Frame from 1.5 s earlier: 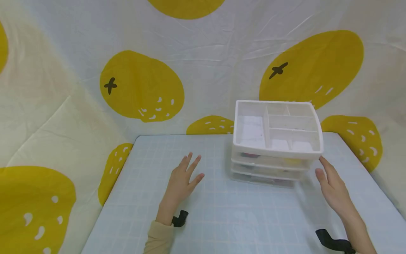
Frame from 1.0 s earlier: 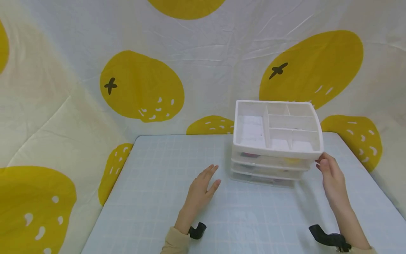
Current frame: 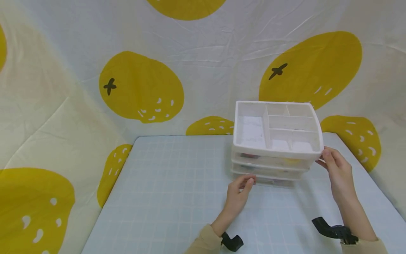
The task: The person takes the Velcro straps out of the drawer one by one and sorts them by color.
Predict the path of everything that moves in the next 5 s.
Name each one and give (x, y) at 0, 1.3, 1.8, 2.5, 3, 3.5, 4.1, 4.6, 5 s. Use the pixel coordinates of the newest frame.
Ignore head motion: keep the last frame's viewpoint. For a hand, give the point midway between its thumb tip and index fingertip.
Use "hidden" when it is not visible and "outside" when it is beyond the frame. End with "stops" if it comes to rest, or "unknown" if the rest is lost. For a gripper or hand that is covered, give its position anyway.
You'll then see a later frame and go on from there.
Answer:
clear plastic drawer: (273, 160) (273, 160) (273, 160) (274, 163) (275, 168) (276, 174) (278, 180) stops
left hand: (256, 180) (274, 166) (273, 163) (271, 167) (273, 175) (272, 185) (274, 194) (275, 200) (269, 208)

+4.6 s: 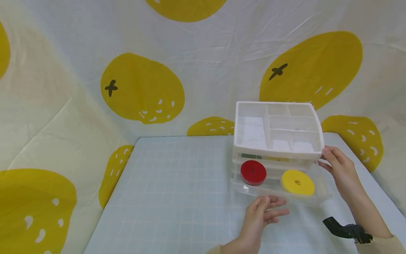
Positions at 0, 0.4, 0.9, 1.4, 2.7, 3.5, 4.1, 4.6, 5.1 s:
red Velcro strap roll: (253, 172) (253, 172) (253, 172) (253, 172) (255, 174) (259, 176) (261, 170) (258, 169) (240, 168)
left hand: (276, 200) (270, 208) (262, 191) (262, 176) (260, 182) (264, 183) (266, 178) (264, 178) (248, 176)

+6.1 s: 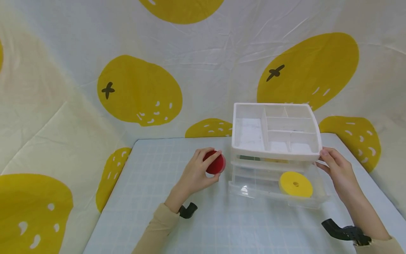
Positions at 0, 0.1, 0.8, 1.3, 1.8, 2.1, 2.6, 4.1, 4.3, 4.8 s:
left hand: (220, 165) (219, 164) (218, 160) (218, 158) (219, 157) (219, 157) (217, 158) (239, 162) (246, 164) (274, 174)

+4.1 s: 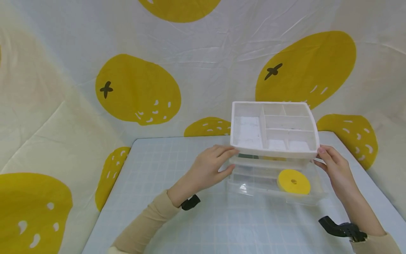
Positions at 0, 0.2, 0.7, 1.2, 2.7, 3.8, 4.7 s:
yellow Velcro strap roll: (294, 182) (294, 182) (294, 182) (294, 182) (295, 184) (292, 179) (281, 179)
left hand: (237, 160) (245, 162) (272, 172) (298, 183) (300, 193) (295, 186) (287, 189)

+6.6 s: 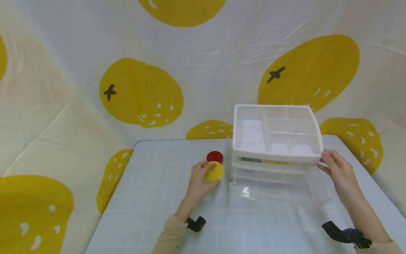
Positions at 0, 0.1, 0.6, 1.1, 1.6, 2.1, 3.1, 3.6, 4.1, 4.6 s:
left hand: (217, 175) (217, 175) (219, 177) (217, 179) (216, 181) (226, 194) (272, 217) (280, 211) (282, 204) (284, 201)

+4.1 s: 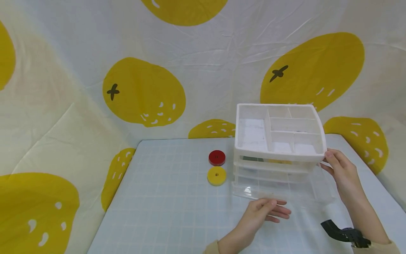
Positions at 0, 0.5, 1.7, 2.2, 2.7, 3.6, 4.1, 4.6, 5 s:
clear plastic drawer: (280, 183) (280, 182) (277, 168) (275, 162) stops
left hand: (284, 204) (286, 200) (284, 175) (283, 168) (283, 167) (274, 181) (271, 177) (272, 179) (273, 185)

